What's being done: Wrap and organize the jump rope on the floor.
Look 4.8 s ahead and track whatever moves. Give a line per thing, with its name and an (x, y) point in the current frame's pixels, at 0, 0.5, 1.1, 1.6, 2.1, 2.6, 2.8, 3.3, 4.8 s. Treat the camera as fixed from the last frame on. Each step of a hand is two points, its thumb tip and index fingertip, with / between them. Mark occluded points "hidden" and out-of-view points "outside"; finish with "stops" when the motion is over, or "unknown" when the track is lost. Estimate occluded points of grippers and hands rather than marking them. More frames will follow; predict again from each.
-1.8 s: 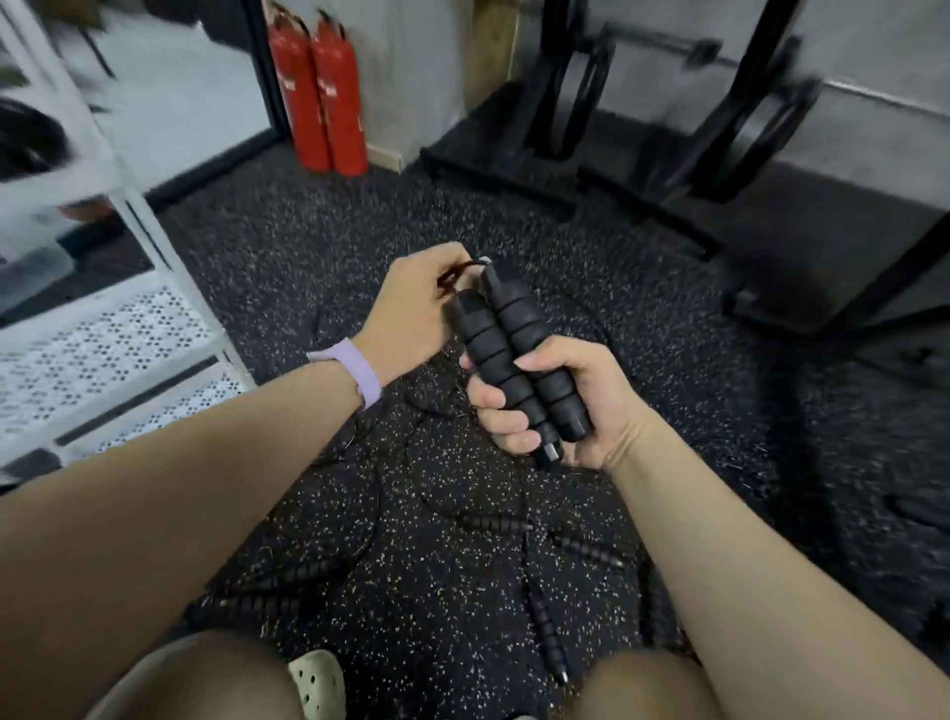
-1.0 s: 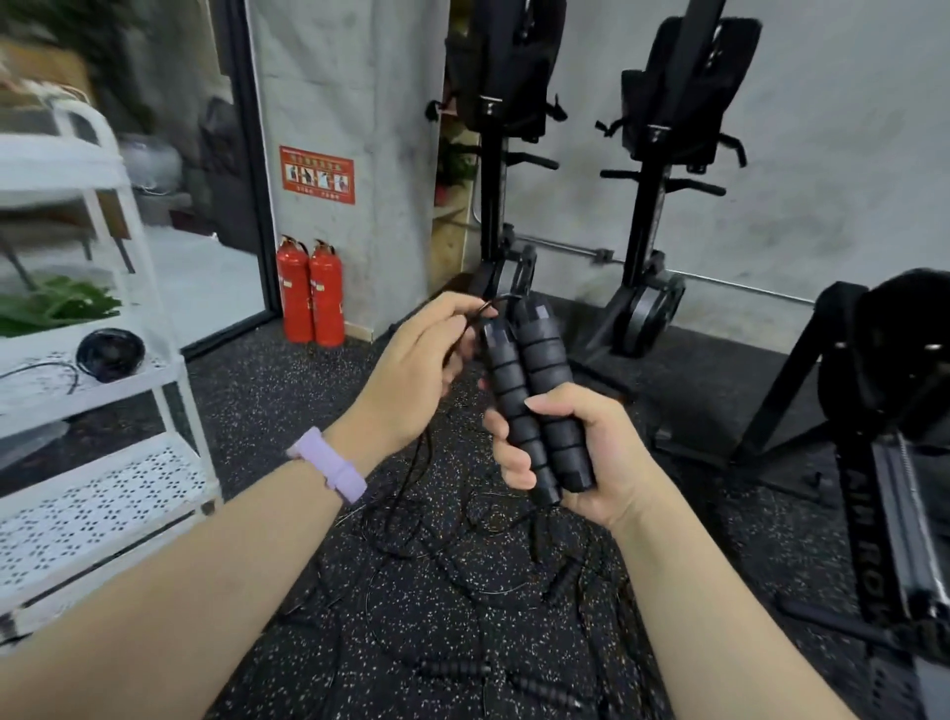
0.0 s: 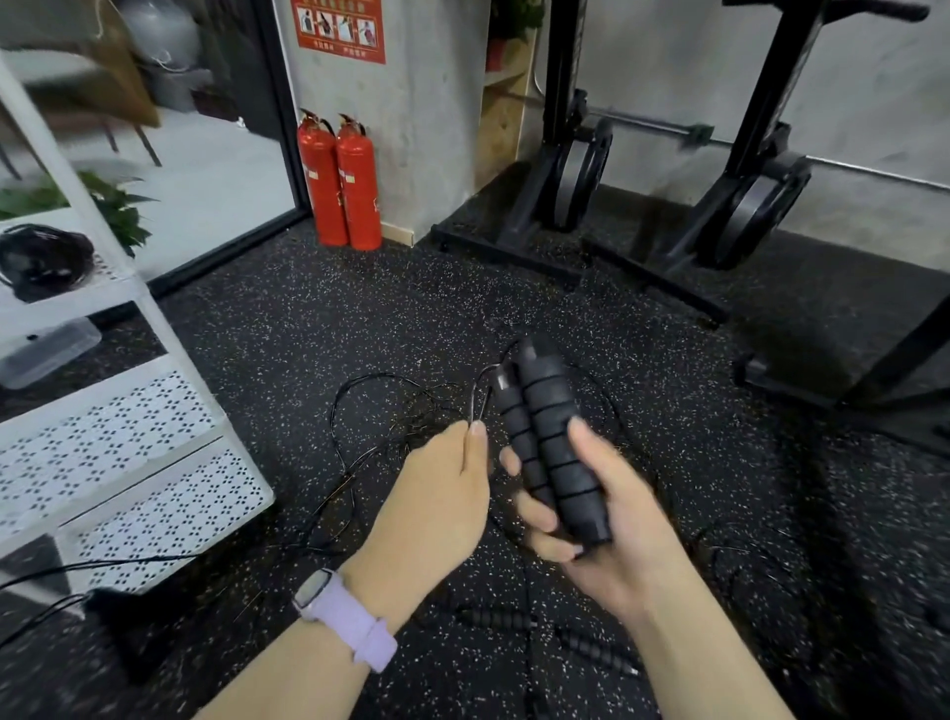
black jump rope with foam handles: (546, 442) (526, 467) (558, 452) (509, 462) (475, 464) (528, 451) (532, 460) (532, 520) (600, 430)
left hand: (476, 418)/(484, 464) (458, 442)/(436, 475) (474, 379)/(516, 437) (485, 403)/(486, 453) (493, 415)/(488, 444) (515, 406)/(496, 488) (500, 436)/(489, 496) (490, 502)/(477, 513) (485, 436)/(439, 491)
right hand: (557, 426)/(503, 421) (519, 466)/(517, 470) (566, 432)/(483, 443) (488, 485)/(496, 463) (444, 525)/(482, 422) (526, 482)/(510, 488) (517, 490)/(529, 488) (527, 558)/(532, 535) (585, 438)/(605, 451)

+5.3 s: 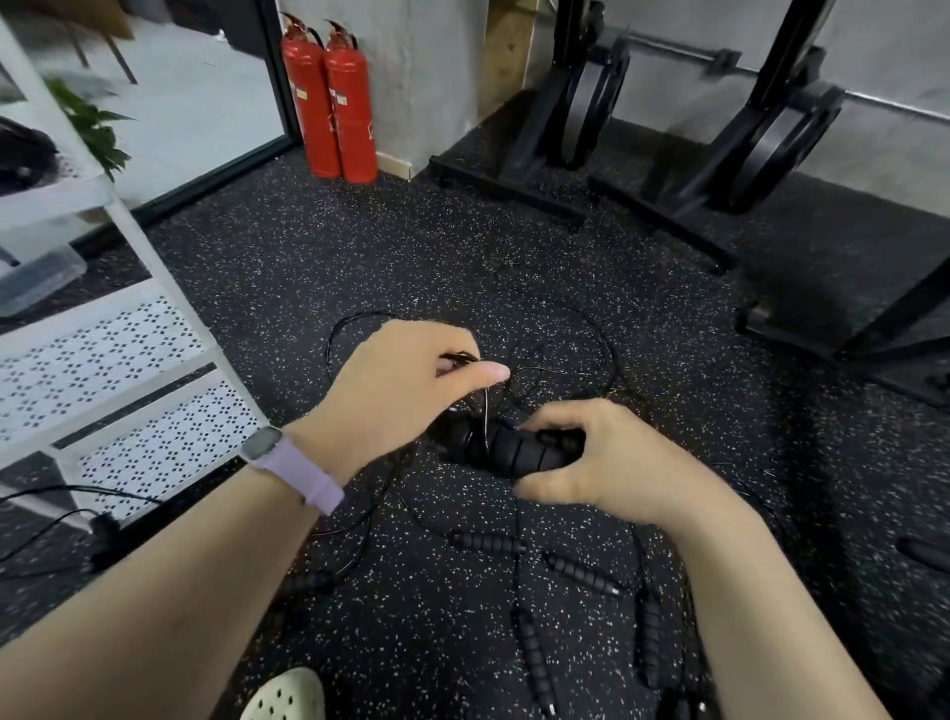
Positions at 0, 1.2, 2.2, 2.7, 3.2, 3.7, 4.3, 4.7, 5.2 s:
black jump rope with foam handles: (508, 447) (588, 363) (550, 367) (611, 331) (515, 461) (541, 402) (579, 370) (511, 501) (526, 521)
left hand: (508, 364)/(468, 387) (517, 352)/(500, 371) (515, 378)/(510, 407) (505, 355)/(480, 408) (539, 422)/(481, 422) (502, 385)/(514, 427) (513, 383)/(479, 398) (520, 432)/(484, 432) (533, 420)/(492, 457)
right hand: (513, 491)/(521, 458) (562, 388)/(592, 382) (594, 400)/(537, 390) (606, 348)/(641, 379) (515, 506)/(543, 471) (597, 446)/(524, 423) (565, 388)/(601, 408) (518, 528)/(534, 498) (560, 542)/(512, 520)

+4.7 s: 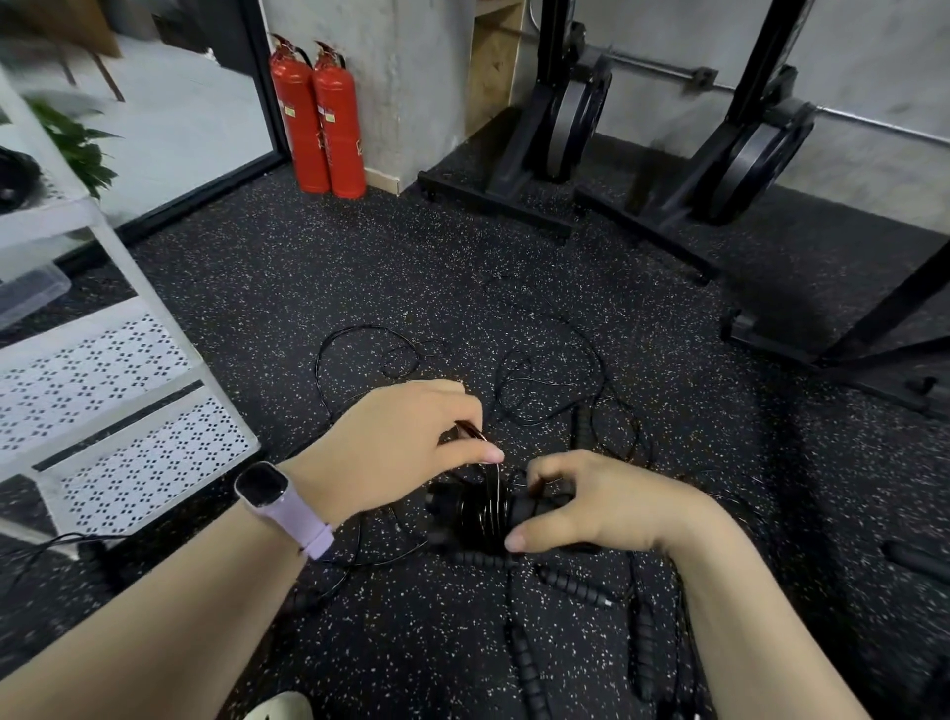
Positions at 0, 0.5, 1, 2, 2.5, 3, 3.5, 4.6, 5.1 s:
black jump rope with foam handles: (497, 517) (511, 536) (592, 345) (519, 514) (555, 365) (551, 375) (505, 388) (522, 438) (506, 424)
left hand: (506, 447)/(470, 447) (517, 435)/(478, 473) (509, 406)/(462, 460) (513, 430)/(471, 449) (506, 393)/(516, 428) (485, 409)/(512, 416) (518, 407)/(500, 429) (523, 465)/(543, 439) (496, 442)/(499, 431)
right hand: (504, 544)/(521, 513) (544, 558)/(499, 535) (613, 351)/(562, 370) (560, 543)/(502, 511) (588, 377)/(533, 395) (550, 365)/(543, 389) (502, 402)/(492, 408) (505, 397)/(502, 435) (476, 403)/(479, 453)

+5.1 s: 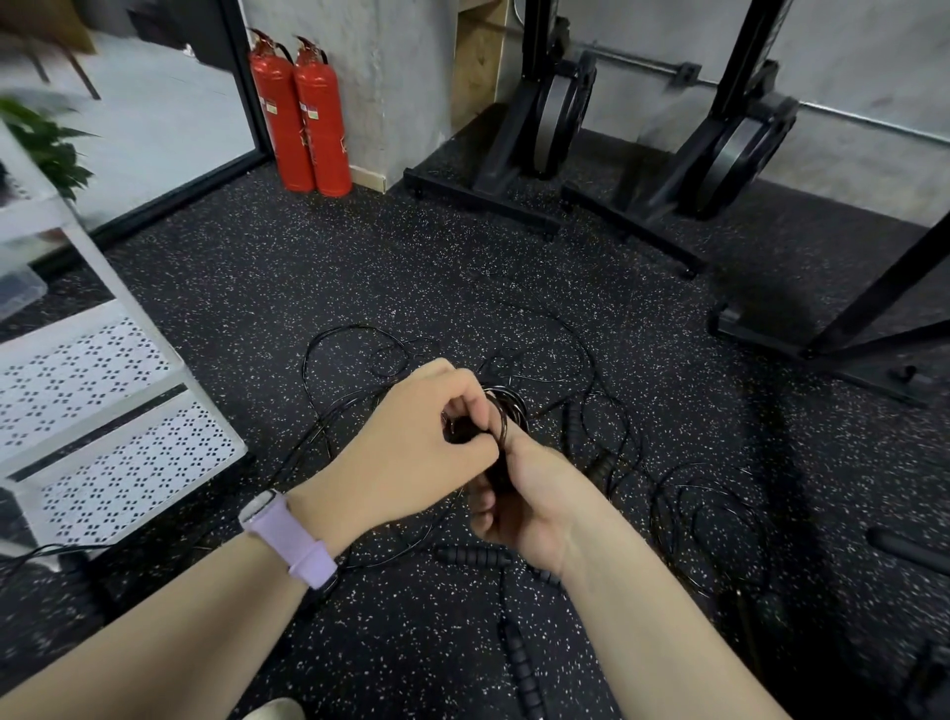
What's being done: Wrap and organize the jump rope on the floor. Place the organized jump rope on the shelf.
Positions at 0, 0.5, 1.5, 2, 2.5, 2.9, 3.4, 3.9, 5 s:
black jump rope with foam handles: (493, 423) (491, 415) (501, 404) (496, 398) (503, 394) (505, 391) (510, 383) (488, 379) (18, 377)
left hand: (483, 441)/(486, 431) (491, 383)/(486, 386) (479, 362)/(486, 424) (496, 389)/(468, 418) (478, 383)/(478, 386) (488, 409)/(481, 381) (498, 395)/(481, 372) (459, 386)/(441, 373) (25, 421)/(3, 436)
right hand: (462, 402)/(466, 453) (488, 383)/(463, 448) (509, 390)/(485, 431) (490, 396)/(499, 425) (499, 395)/(490, 426) (498, 395)/(506, 417) (503, 370)/(506, 399) (503, 368)/(513, 392) (30, 380)/(58, 385)

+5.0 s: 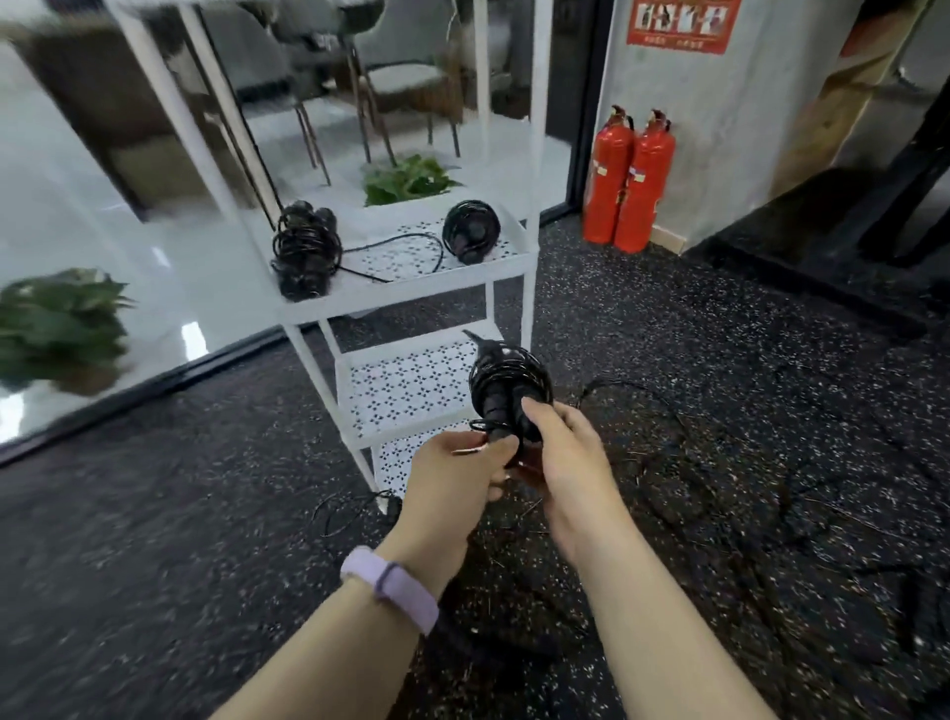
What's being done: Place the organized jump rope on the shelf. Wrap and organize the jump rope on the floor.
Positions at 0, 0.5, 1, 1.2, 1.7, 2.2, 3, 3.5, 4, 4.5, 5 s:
black jump rope with foam handles: (509, 393) (415, 394) (379, 379) (372, 377) (377, 383) stops
black jump rope with foam handles: hidden (407, 567) (407, 567) (407, 567) (407, 567) (407, 567) (407, 567) (407, 567) (414, 545) (465, 546) (640, 491)
left hand: (516, 433)/(494, 437) (420, 444)/(426, 451) (376, 398)/(385, 410) (370, 402)/(371, 407) (378, 418)/(370, 426) (405, 481)/(398, 495) (499, 612)/(482, 600) (433, 593)/(407, 551) (434, 576)/(420, 566) (467, 575)/(456, 570) (617, 537)/(606, 521)
right hand: (520, 400)/(522, 405) (406, 407)/(435, 411) (410, 403)/(417, 398) (426, 420)/(423, 418) (460, 445)/(455, 449) (512, 515)/(504, 515) (569, 632)/(555, 627) (546, 624)/(530, 618) (540, 616)/(528, 613) (528, 578)/(518, 585) (634, 452)/(607, 471)

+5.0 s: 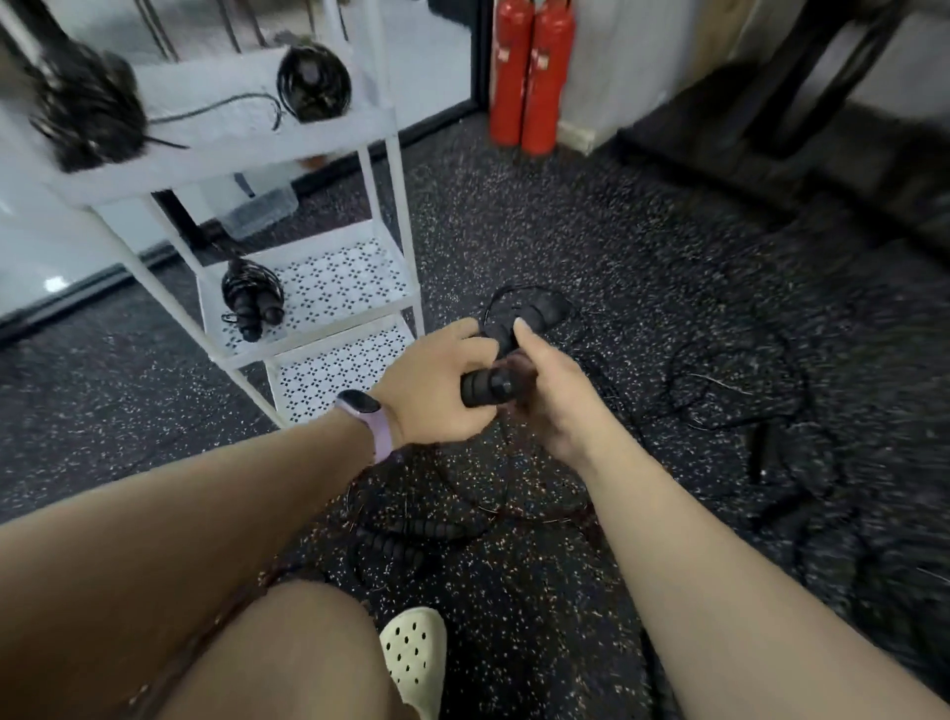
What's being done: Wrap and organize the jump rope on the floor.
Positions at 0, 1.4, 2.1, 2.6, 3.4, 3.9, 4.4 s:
black jump rope with foam handles: (509, 352) outside outside (906, 445) outside (919, 435) (781, 407)
left hand: (494, 404)/(476, 385) outside (836, 222)/(888, 321) (808, 381)/(776, 414) (769, 368)/(855, 317) (810, 306)/(844, 385) (838, 377)/(793, 434)
right hand: (509, 319)/(488, 345) outside/(925, 372) outside/(796, 371) (837, 442)/(845, 401) outside/(830, 433) (876, 440)/(798, 425) (751, 470)/(777, 413)

